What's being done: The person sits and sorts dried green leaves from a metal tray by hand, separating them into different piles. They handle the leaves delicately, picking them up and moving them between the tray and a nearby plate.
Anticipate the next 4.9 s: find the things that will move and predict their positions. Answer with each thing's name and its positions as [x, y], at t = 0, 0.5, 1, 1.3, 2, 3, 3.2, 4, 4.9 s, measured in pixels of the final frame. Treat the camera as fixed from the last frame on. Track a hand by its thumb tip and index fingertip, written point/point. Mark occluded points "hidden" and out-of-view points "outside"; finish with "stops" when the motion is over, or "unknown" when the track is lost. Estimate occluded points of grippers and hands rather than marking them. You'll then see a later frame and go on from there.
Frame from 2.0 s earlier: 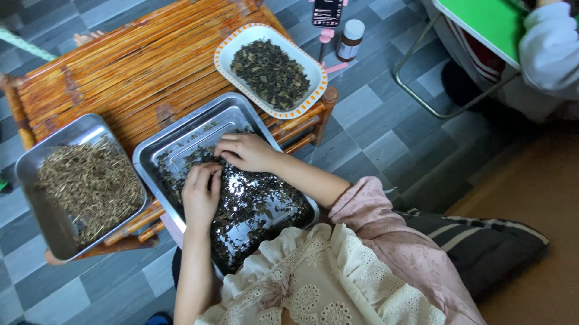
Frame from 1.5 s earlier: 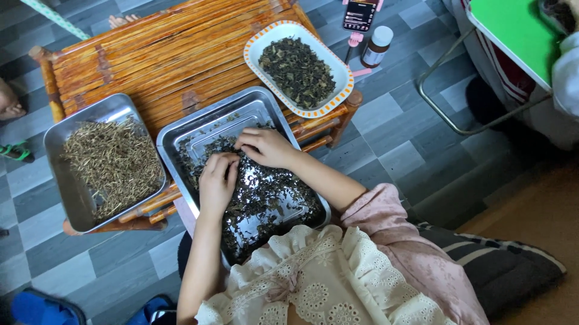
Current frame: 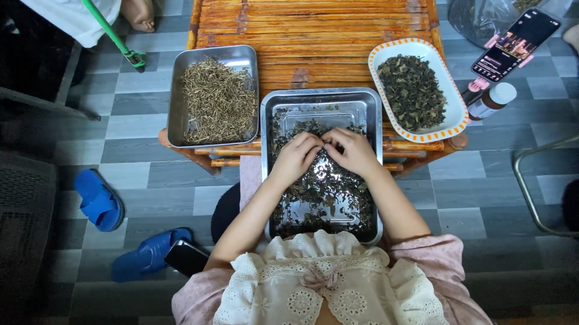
dried green leaf: hidden hidden hidden hidden [322, 142] [320, 142] [321, 142] [324, 140] [420, 99]
left hand: [320, 147]/[323, 147] [319, 146]/[323, 145] [317, 144]/[320, 140] [317, 144]/[320, 140] [316, 145]/[318, 138] [313, 142]/[317, 134] [314, 143]/[317, 135] [317, 146]/[318, 135] [307, 132]/[312, 129]
right hand: [327, 145]/[324, 142] [328, 141]/[325, 142] [327, 142]/[325, 144] [328, 143]/[326, 143] [319, 157]/[319, 137] [325, 145]/[323, 139] [326, 145]/[324, 138] [326, 145]/[326, 137] [416, 100]/[423, 96]

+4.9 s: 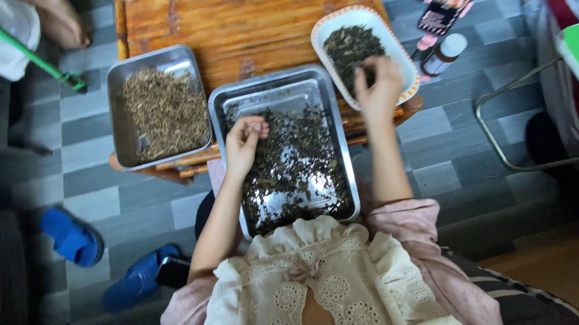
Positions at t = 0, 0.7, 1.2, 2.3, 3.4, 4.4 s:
pile of dried green leaf bits: [291, 158] [283, 151] [275, 136] [270, 125] [271, 132] [278, 139]
left hand: [259, 125]/[264, 121] [277, 212]/[281, 214] [275, 169]/[276, 155] [249, 101]/[252, 84] [261, 114]/[258, 107] [251, 110]/[252, 106]
right hand: [360, 70]/[365, 66] [322, 195]/[316, 194] [290, 159]/[282, 146] [274, 91]/[264, 85] [271, 111]/[260, 98] [290, 84]/[280, 77]

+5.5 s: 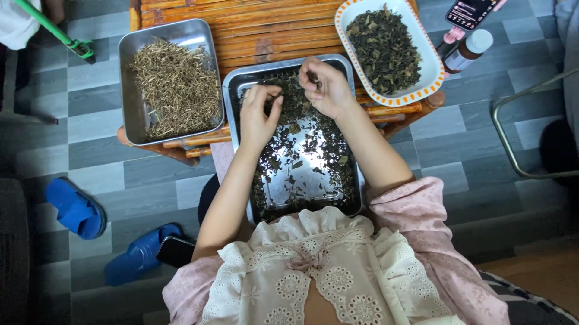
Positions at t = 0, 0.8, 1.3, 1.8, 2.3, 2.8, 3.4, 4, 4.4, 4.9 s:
small bunch of dried leaves: [315, 81] [315, 85] [304, 95] [305, 93] [307, 91] [305, 96] hidden hidden hidden hidden
left hand: [280, 98]/[280, 92] [291, 110]/[283, 87] [276, 105]/[280, 92] [282, 102]/[277, 89] [281, 99]/[279, 93] [279, 97]/[277, 90] stops
right hand: [308, 67]/[306, 71] [306, 67]/[308, 77] [290, 80]/[291, 88] [285, 93]/[286, 96] [297, 76]/[295, 83] [289, 82]/[291, 91] [281, 103]/[281, 104] [285, 100]/[282, 100] [283, 90]/[280, 96] [288, 92]/[285, 90]

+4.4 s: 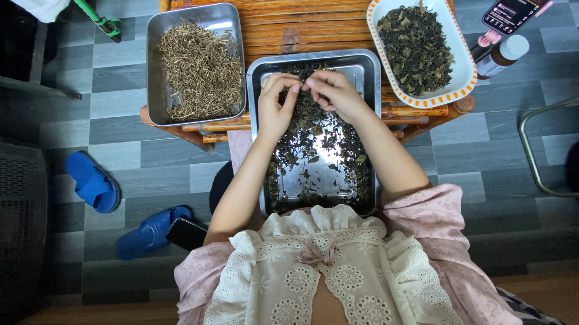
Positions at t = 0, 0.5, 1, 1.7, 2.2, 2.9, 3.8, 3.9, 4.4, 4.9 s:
small bunch of dried leaves: hidden hidden hidden [323, 92] [332, 88] [338, 82] [330, 90] [329, 92] [324, 96] [319, 99]
left hand: [297, 85]/[300, 87] [300, 88]/[307, 89] [308, 93]/[306, 94] [298, 90]/[295, 98] [282, 81]/[282, 83] [296, 88]/[295, 80] [303, 101]/[302, 95] [304, 101]/[303, 91] [300, 97]/[301, 93] [310, 100]/[305, 99]
right hand: [308, 82]/[305, 88] [313, 84]/[310, 82] [309, 91]/[308, 87] [308, 102]/[306, 101] [321, 78]/[315, 78] [329, 62]/[331, 76] [301, 92]/[306, 100] [302, 94]/[304, 99] [311, 86]/[309, 88] [310, 82]/[306, 92]

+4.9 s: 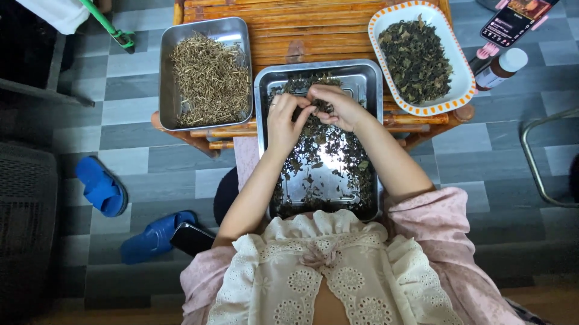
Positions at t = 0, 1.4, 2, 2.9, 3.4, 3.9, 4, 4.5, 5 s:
small bunch of dried leaves: [322, 106] [339, 79] [335, 83] hidden hidden hidden hidden hidden hidden
small dried stem pieces: hidden hidden hidden [300, 77] [303, 78] [303, 80] [297, 89] [292, 91] [286, 86]
left hand: [314, 107]/[309, 105] [315, 92]/[314, 86] [307, 80]/[307, 77] [294, 76]/[300, 70] [295, 77]/[299, 71] [296, 76]/[301, 73] [297, 75]/[304, 75] [278, 67]/[305, 69] [254, 66]/[291, 52]
right hand: [314, 90]/[310, 99] [333, 53]/[332, 68] [326, 61]/[328, 74] [318, 68]/[318, 71] [312, 76]/[311, 79] [311, 77]/[311, 78] [311, 77]/[311, 78] [314, 75]/[315, 76] [304, 82]/[304, 89]

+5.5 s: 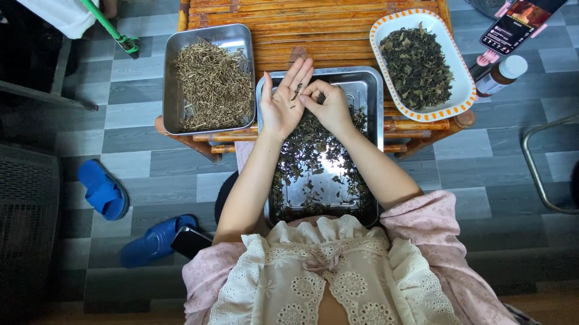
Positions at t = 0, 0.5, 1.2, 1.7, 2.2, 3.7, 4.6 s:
small bunch of dried leaves: hidden hidden [339, 88] [316, 99] hidden hidden [348, 79]
left hand: [265, 72]/[303, 60] [303, 80]/[317, 86] [224, 67]/[233, 73] [275, 59]/[292, 75] [331, 82]/[340, 84] [312, 109]/[314, 107] [312, 104]/[314, 96]
right hand: [302, 97]/[304, 97] [315, 83]/[314, 85] [330, 71]/[322, 72] [309, 78]/[307, 90] [313, 81]/[320, 89] [324, 117]/[316, 103] [356, 75]/[345, 72]

